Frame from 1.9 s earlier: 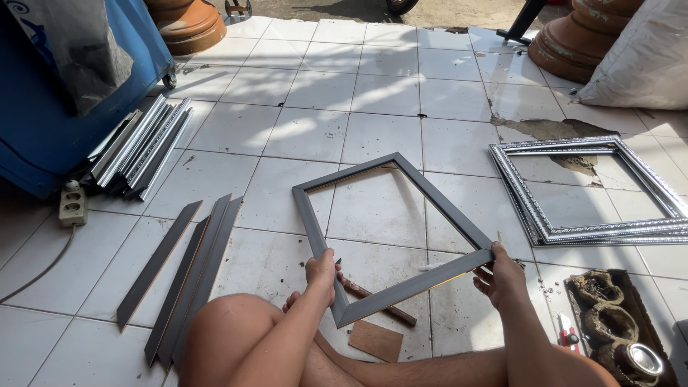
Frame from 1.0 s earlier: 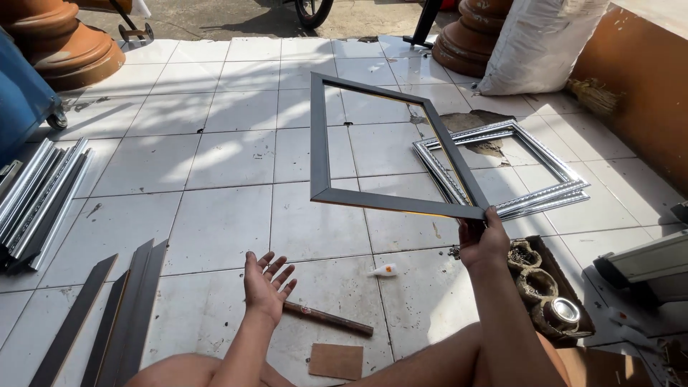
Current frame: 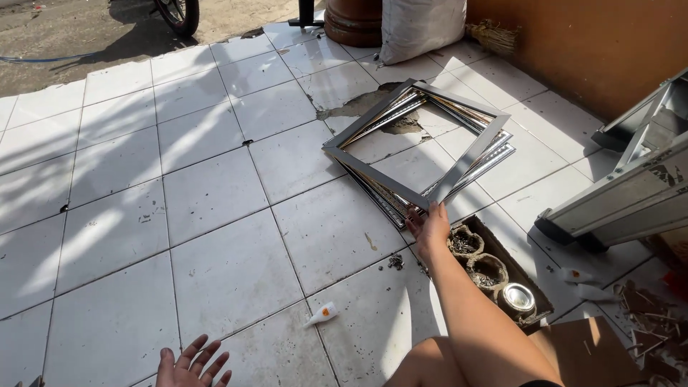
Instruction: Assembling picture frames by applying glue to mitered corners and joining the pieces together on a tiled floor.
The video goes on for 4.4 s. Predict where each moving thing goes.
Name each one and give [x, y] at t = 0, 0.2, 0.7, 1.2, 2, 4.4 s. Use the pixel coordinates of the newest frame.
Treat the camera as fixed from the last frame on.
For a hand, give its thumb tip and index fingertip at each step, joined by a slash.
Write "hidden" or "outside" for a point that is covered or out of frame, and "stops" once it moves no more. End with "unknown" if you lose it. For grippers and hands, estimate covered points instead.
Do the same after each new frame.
assembled gray picture frame: [417, 143] [415, 143] [402, 153] stops
left hand: [164, 351]/[206, 337] [166, 353]/[207, 340] [193, 370]/[211, 360] outside outside outside
right hand: [435, 204]/[441, 201] [438, 210]/[433, 208] [373, 242]/[369, 231] outside/[174, 355] outside outside

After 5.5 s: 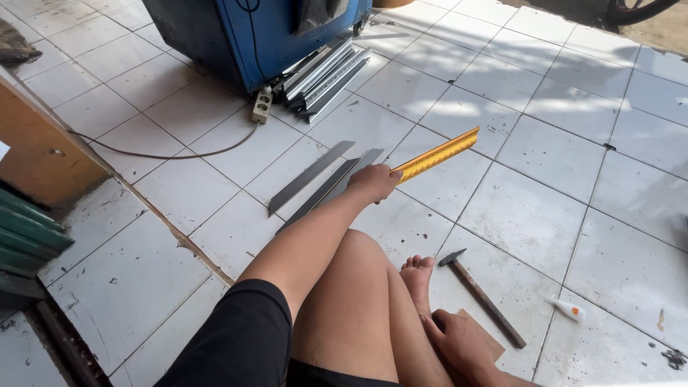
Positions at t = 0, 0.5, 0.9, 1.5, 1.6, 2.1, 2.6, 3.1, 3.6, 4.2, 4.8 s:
long gold molding strip with gray back: [414, 167] [448, 211] [453, 206] [466, 213] [466, 213] [466, 213] [466, 213] [463, 205] [438, 219] [435, 221] [431, 219]
shorter gold molding strip with gray back: [311, 176] [311, 176] [311, 176] [311, 176] [312, 164] [329, 163] [501, 223] [571, 238] [563, 229] [561, 231] [555, 227]
left hand: [395, 172]/[385, 188] [471, 227]/[454, 213] [459, 221]/[452, 207] [348, 146]/[348, 154] [306, 172]/[306, 169] [329, 192]/[329, 194] [465, 193]/[494, 179] [505, 267]/[517, 248] [510, 274]/[507, 255] [504, 269]/[508, 252] [502, 272]/[505, 253]
right hand: [425, 315]/[429, 330] [497, 320]/[499, 295] [484, 332]/[473, 305] [478, 334]/[473, 310] [479, 332]/[476, 310] [474, 335]/[473, 315] [547, 280]/[563, 266] [554, 265]/[561, 266] [545, 259]/[557, 253] [537, 264]/[542, 252] [529, 264]/[541, 257]

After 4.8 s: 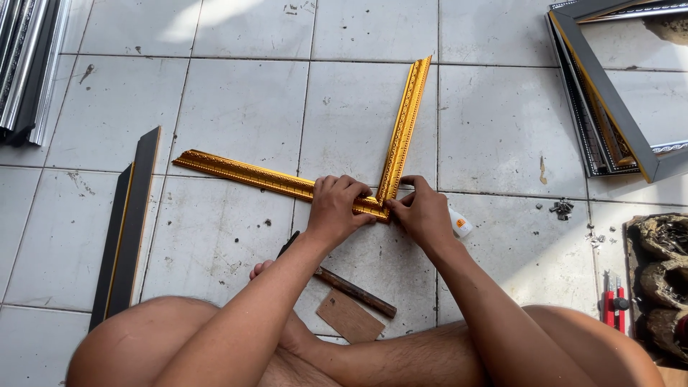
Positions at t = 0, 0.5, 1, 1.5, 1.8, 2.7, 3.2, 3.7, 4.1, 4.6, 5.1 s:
shorter gold molding strip with gray back: [405, 134] [397, 134] stops
small white glue bottle: [459, 224] [459, 224] [459, 224] [459, 224] [459, 224] [459, 207] [429, 218] [410, 236] [399, 236] stops
left hand: [373, 219]/[367, 193] [375, 219]/[368, 198] [373, 218]/[370, 196] [370, 217]/[381, 200] stops
right hand: [390, 203]/[403, 183] [388, 204]/[399, 192] [390, 200]/[399, 199] [390, 203]/[395, 213] [396, 212]/[397, 225] [447, 216]/[458, 207] [415, 231]/[419, 218] [398, 246]/[412, 232] [389, 250]/[409, 241] [388, 249]/[411, 246] [390, 248]/[410, 247]

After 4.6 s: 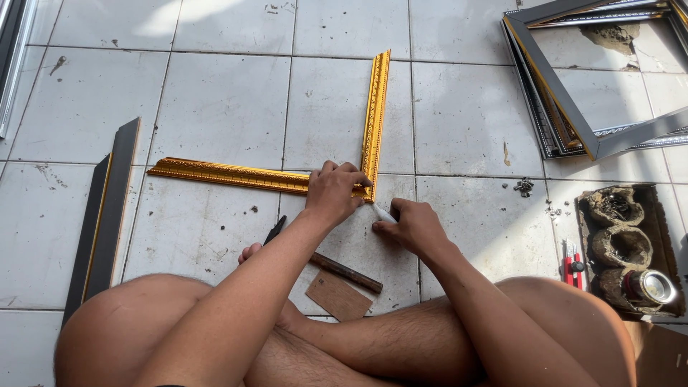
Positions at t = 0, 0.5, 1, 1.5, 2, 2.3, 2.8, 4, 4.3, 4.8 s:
small white glue bottle: [385, 215] [384, 214] [384, 215] [384, 215] [446, 164] stops
left hand: [357, 200]/[365, 186] [357, 200]/[364, 186] [357, 200]/[365, 186] [357, 200]/[364, 187] [362, 198]/[369, 184] [363, 200]/[369, 185] [361, 198]/[368, 185] [371, 198]/[378, 194] [376, 184]/[376, 180] [321, 193]/[335, 172]
right hand: [374, 227]/[394, 225] [376, 226]/[394, 225] [376, 226]/[394, 225] [376, 226]/[392, 225] [436, 170]/[446, 163] [438, 170]/[447, 157] [395, 200]/[407, 189] [397, 195]/[398, 199] [400, 192]/[397, 196] [395, 177]/[389, 171]

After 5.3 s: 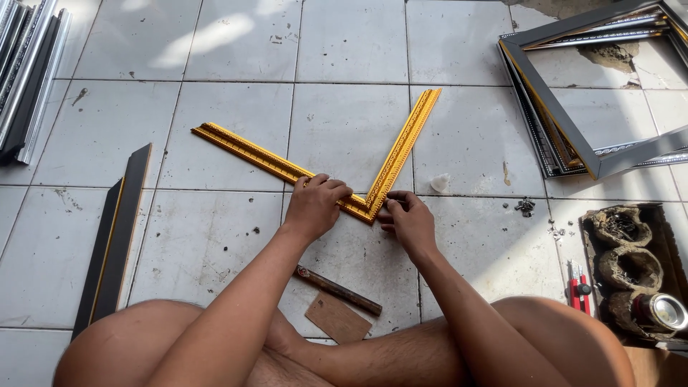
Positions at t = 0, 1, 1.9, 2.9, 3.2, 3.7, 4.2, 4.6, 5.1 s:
long gold molding strip with gray back: [284, 171] [272, 169] [235, 123] [310, 97] [308, 79] [304, 84] [303, 85] [325, 100] [330, 100]
shorter gold molding strip with gray back: [403, 154] [393, 151] [439, 149] [497, 281] [485, 290] [467, 292] [439, 302] [423, 317] [407, 316]
small white glue bottle: [440, 184] [440, 184] [440, 184] [440, 184] [440, 184] [440, 184] [443, 186] [384, 215] [381, 219]
left hand: [334, 205]/[348, 192] [333, 209]/[348, 191] [309, 210]/[294, 185] [339, 216]/[325, 174] [350, 227]/[340, 167] [362, 228]/[354, 199] [346, 230]/[346, 199] [346, 232]/[353, 204] [344, 234]/[353, 206]
right hand: [391, 203]/[389, 196] [389, 185]/[382, 193] [362, 213]/[366, 206] [371, 242]/[363, 221] [369, 227]/[360, 208] [370, 243]/[365, 223] [427, 183]/[438, 169] [381, 225]/[378, 214] [372, 233]/[373, 226]

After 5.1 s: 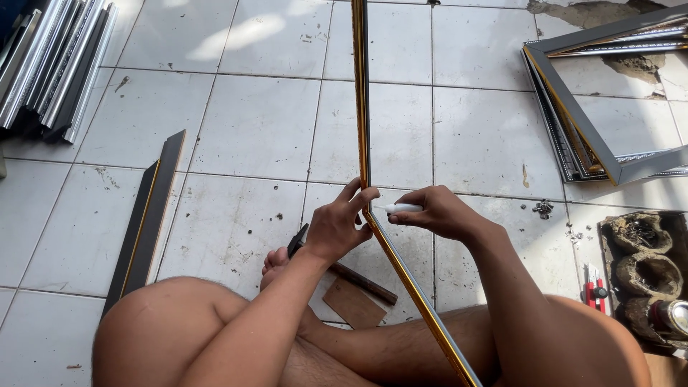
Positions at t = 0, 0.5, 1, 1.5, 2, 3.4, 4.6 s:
long gold molding strip with gray back: [361, 91] [366, 90] [367, 92] [367, 92] [364, 92] [315, 71] [268, 103]
shorter gold molding strip with gray back: [425, 306] [422, 303] [423, 304] [424, 305] [423, 304] [449, 296] [333, 313]
small white glue bottle: [404, 209] [403, 210] [402, 211] [402, 211] [401, 211] [460, 210] [460, 210]
left hand: [365, 223]/[377, 195] [369, 222]/[381, 195] [368, 222]/[380, 195] [367, 223]/[380, 196] [367, 223]/[379, 196] [369, 223]/[367, 187] [383, 230]/[373, 207]
right hand: [394, 223]/[396, 217] [392, 224]/[394, 218] [392, 224]/[398, 225] [392, 223]/[399, 226] [391, 223]/[397, 225] [413, 217]/[414, 207] [404, 203]/[393, 212]

